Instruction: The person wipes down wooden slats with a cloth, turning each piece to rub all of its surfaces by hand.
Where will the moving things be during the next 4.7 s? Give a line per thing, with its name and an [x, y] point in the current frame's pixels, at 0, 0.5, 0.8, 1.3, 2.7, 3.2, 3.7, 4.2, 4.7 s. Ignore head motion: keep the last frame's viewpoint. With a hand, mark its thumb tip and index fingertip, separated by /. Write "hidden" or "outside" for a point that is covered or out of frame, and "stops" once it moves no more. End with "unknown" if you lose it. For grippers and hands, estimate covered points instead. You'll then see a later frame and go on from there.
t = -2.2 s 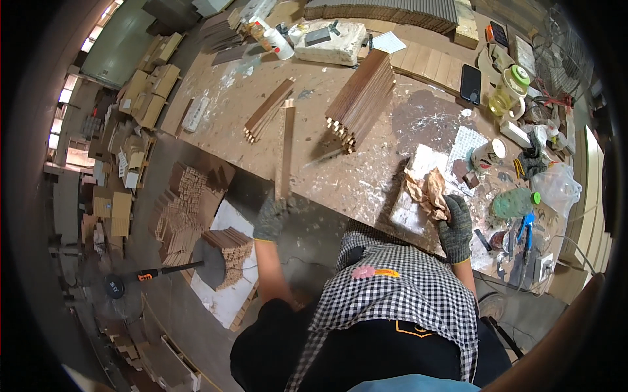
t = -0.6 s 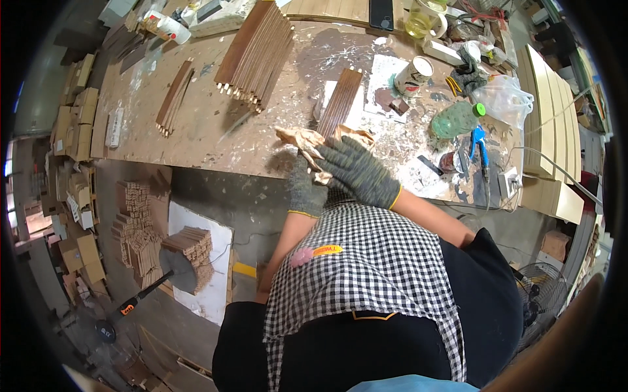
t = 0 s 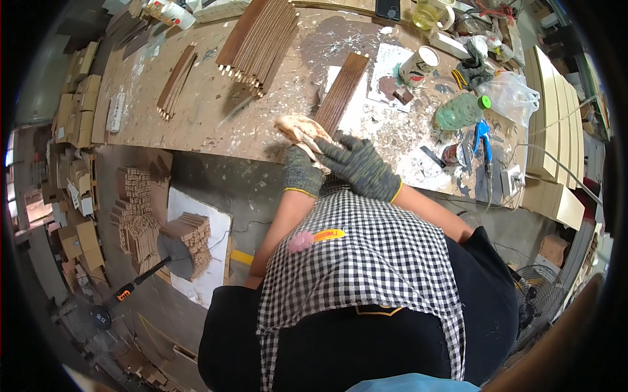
brown wooden slat with dowel ends: [338, 100] [323, 100] [327, 98] [329, 96] [344, 76] [333, 97] [339, 80] [345, 89] [339, 105]
stained beige cloth: [306, 135] [446, 87] [473, 93] [495, 145] [328, 100] [314, 151] [349, 93] [316, 121] [353, 50]
green plastic bottle: [459, 112] [459, 112] [459, 111] [475, 111] [458, 109] stops
left hand: [307, 123]/[322, 124] [326, 133]/[319, 124] [300, 124]/[312, 123] [304, 121]/[310, 116] [301, 124]/[321, 124] [329, 147]/[327, 137] [349, 146]/[324, 118] [344, 152]/[322, 123] [352, 147]/[323, 116]
right hand: [335, 169]/[316, 154] [468, 114]/[468, 99] [474, 102]/[486, 95] [512, 131]/[512, 127] [342, 147]/[329, 126] [351, 181]/[336, 165] [356, 133]/[358, 106] [339, 144]/[334, 118] [356, 82]/[361, 75]

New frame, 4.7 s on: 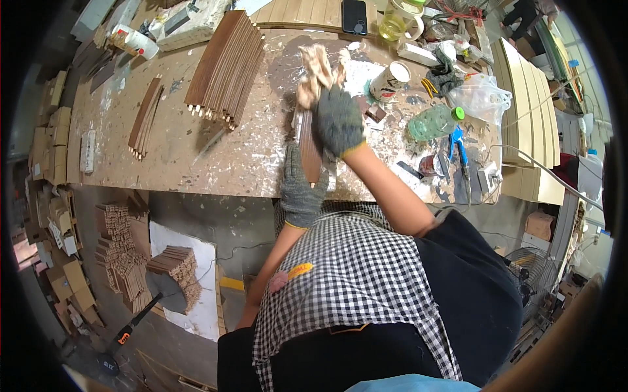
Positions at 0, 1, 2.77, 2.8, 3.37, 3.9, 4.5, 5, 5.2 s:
brown wooden slat with dowel ends: [309, 132] [316, 113] [306, 144] [300, 145] [306, 146] [306, 153] [305, 144] [303, 156] [305, 148]
stained beige cloth: [319, 73] [292, 126] [338, 91] [334, 92] [318, 72] [305, 86] [282, 169] [345, 107] [363, 148]
left hand: [326, 173]/[294, 145] [323, 172]/[282, 147] [306, 187]/[297, 172] [304, 184]/[297, 172] [308, 195]/[307, 189] [305, 195]/[314, 190] [277, 181]/[304, 171] [268, 182]/[306, 178] [281, 180]/[296, 176]
right hand: [324, 106]/[329, 99] [305, 164]/[295, 146] [332, 68]/[334, 66] [334, 64]/[336, 64] [334, 60]/[333, 51] [315, 113]/[311, 91] [298, 199]/[285, 187] [359, 127]/[361, 117] [375, 168]/[373, 164]

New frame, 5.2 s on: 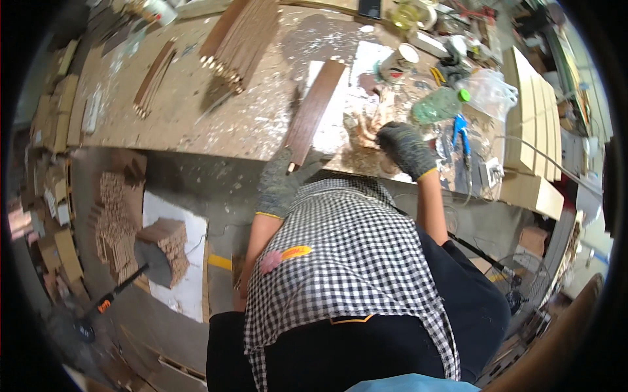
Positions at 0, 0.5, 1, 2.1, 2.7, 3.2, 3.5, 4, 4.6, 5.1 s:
brown wooden slat with dowel ends: [314, 111] [330, 92] [328, 92] [345, 85] [345, 85] [345, 85] [345, 85] [345, 85] [345, 85] [318, 114]
small blue cap of brown filler: hidden hidden hidden [414, 138] [331, 139] [336, 138] [343, 140] [345, 137] [331, 129] [338, 67]
flat metal scraper blade: hidden hidden hidden hidden [377, 131] [357, 143] [362, 140] [367, 139] [374, 129] [337, 167]
left hand: [284, 146]/[299, 145] [304, 131]/[298, 119] [295, 126]/[293, 120] [343, 150]/[341, 125] [320, 137]/[330, 126] [328, 141]/[334, 125] [332, 140]/[341, 125] [336, 135]/[345, 123] [321, 125]/[328, 116] [322, 64]/[330, 58]
right hand: [382, 144]/[381, 140] [439, 149]/[459, 141] [448, 162]/[468, 156] [410, 140]/[417, 133] [379, 149]/[376, 129] [371, 174]/[350, 140] [369, 170]/[356, 136] [371, 167]/[358, 135] [380, 137]/[367, 130] [349, 174]/[337, 162]

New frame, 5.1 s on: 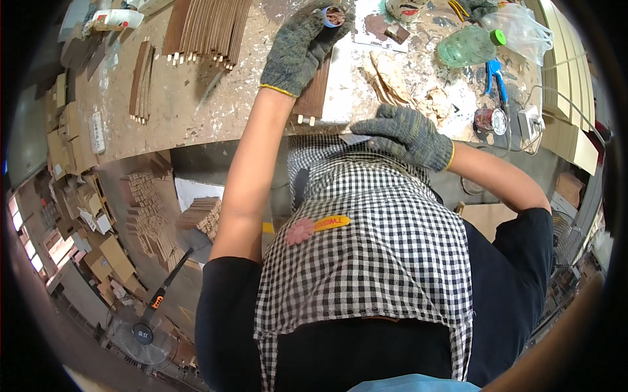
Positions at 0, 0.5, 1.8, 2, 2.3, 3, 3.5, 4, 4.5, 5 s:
brown wooden slat with dowel ends: [317, 83] [315, 84] [320, 91] [320, 91] [320, 92] [321, 93] [322, 93] [318, 50] stops
small blue cap of brown filler: [334, 17] [342, 24] hidden hidden hidden hidden hidden [340, 50] [359, 76] [434, 92]
flat metal scraper blade: [354, 139] [341, 114] [342, 116] [344, 114] [342, 118] [341, 117] [342, 118] [380, 64] [402, 82] [426, 94]
left hand: [312, 17]/[322, 8] [329, 16]/[336, 8] [329, 14]/[334, 5] [328, 14]/[333, 4] [327, 14]/[334, 5] [328, 14]/[334, 4] [328, 14]/[333, 4] [314, 47]/[330, 34] [356, 74]/[352, 59] [405, 100]/[404, 81]
right hand: [371, 143]/[355, 129] [358, 113]/[343, 103] [359, 119]/[344, 105] [360, 118]/[348, 104] [358, 122]/[347, 108] [356, 120]/[344, 107] [357, 119]/[345, 106] [395, 79]/[388, 55] [403, 106]/[409, 73] [423, 104]/[432, 82]

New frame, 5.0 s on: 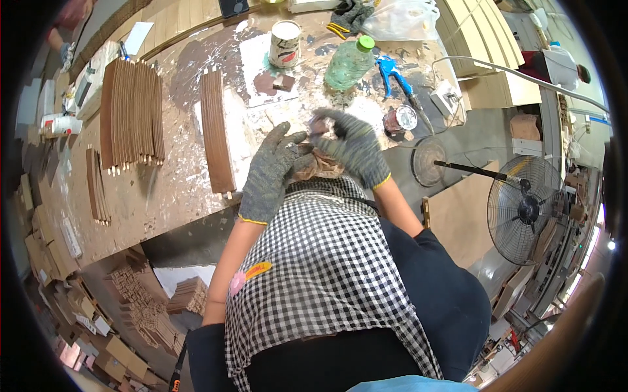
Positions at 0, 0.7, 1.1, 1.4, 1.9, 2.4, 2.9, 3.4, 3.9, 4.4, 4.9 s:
brown wooden slat with dowel ends: [215, 132] [215, 132] [215, 132] [215, 132] [215, 132] [205, 151] [206, 142] [200, 167] [197, 144] [188, 184] [179, 158]
stained beige cloth: [316, 157] [316, 157] [316, 157] [316, 157] [316, 157] [224, 136] [286, 170] [230, 122] [177, 193] [210, 101] [201, 198]
flat metal scraper blade: [322, 126] [352, 122] stops
small reddish can with silver top: [400, 121] [400, 119] [376, 102] [366, 100] stops
left hand: [293, 148]/[293, 128] [190, 186]/[186, 172] [199, 186]/[194, 174] [190, 194]/[186, 183] [190, 201]/[184, 192] [245, 186]/[217, 172] [243, 184]/[218, 173] [242, 185]/[217, 174] [200, 206]/[208, 187] [215, 208]/[208, 203] [193, 220]/[199, 204]
right hand: [312, 142]/[316, 118] [395, 121]/[416, 111] [368, 107]/[391, 93] [370, 101]/[386, 83] [322, 146]/[321, 118] [239, 156]/[220, 144] [276, 157]/[266, 158] [231, 92]/[222, 79] [195, 213]/[171, 210] [192, 82]/[200, 74] [207, 212]/[182, 199]

